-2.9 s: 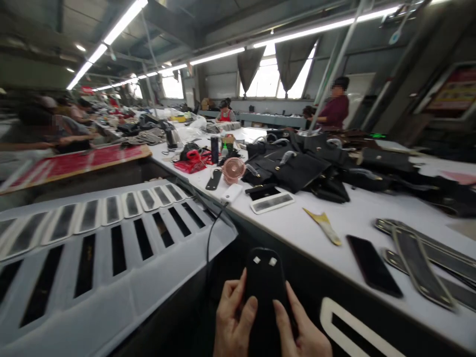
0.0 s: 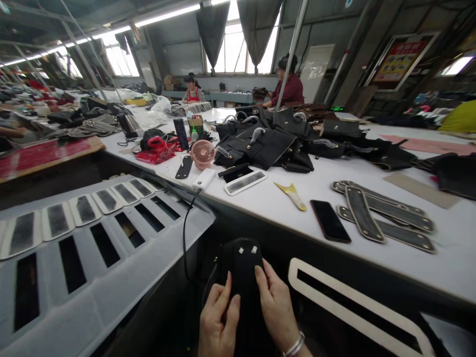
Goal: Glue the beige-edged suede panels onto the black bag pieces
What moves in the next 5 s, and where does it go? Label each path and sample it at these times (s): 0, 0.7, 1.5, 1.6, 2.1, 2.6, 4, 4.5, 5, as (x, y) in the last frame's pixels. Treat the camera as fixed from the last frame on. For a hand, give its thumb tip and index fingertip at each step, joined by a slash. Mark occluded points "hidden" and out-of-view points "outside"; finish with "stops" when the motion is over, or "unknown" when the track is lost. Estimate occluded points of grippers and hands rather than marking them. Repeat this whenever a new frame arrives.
black handbag body: (244, 293) (240, 287) (234, 289) (233, 292) (232, 298) (234, 308) (224, 307) (218, 281) (245, 298)
left hand: (236, 298)/(232, 273) (234, 298)/(226, 274) (220, 249)/(235, 251) (220, 250)/(235, 252) (220, 251)/(234, 252) (226, 256)/(233, 256) (219, 251)/(221, 246) (164, 251)/(164, 239) unknown
right hand: (258, 266)/(252, 260) (252, 277)/(249, 259) (246, 273)/(244, 243) (247, 271)/(241, 249) (238, 281)/(252, 291) (242, 287)/(263, 301) (261, 321)/(253, 308) (276, 272)/(274, 249) (264, 246)/(259, 247)

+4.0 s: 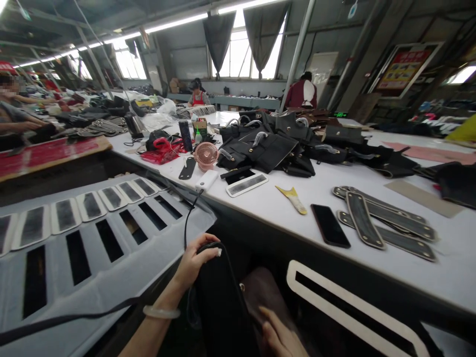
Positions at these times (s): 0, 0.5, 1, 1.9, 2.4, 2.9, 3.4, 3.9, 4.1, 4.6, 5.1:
black handbag body: (223, 302) (219, 276) (244, 294) (248, 285) (245, 287) (239, 283) (239, 277) (245, 275) (245, 274) (243, 281) (246, 282)
left hand: (220, 248)/(221, 244) (168, 246)/(167, 235) unknown
right hand: (259, 318)/(252, 307) (274, 269)/(273, 249) (264, 245)/(258, 246) (265, 238)/(255, 241) (275, 242)/(256, 238) (245, 269)/(251, 273) (252, 262)/(250, 275) (258, 254)/(258, 259) (258, 251)/(259, 258) (255, 256)/(256, 268) (260, 259)/(259, 268)

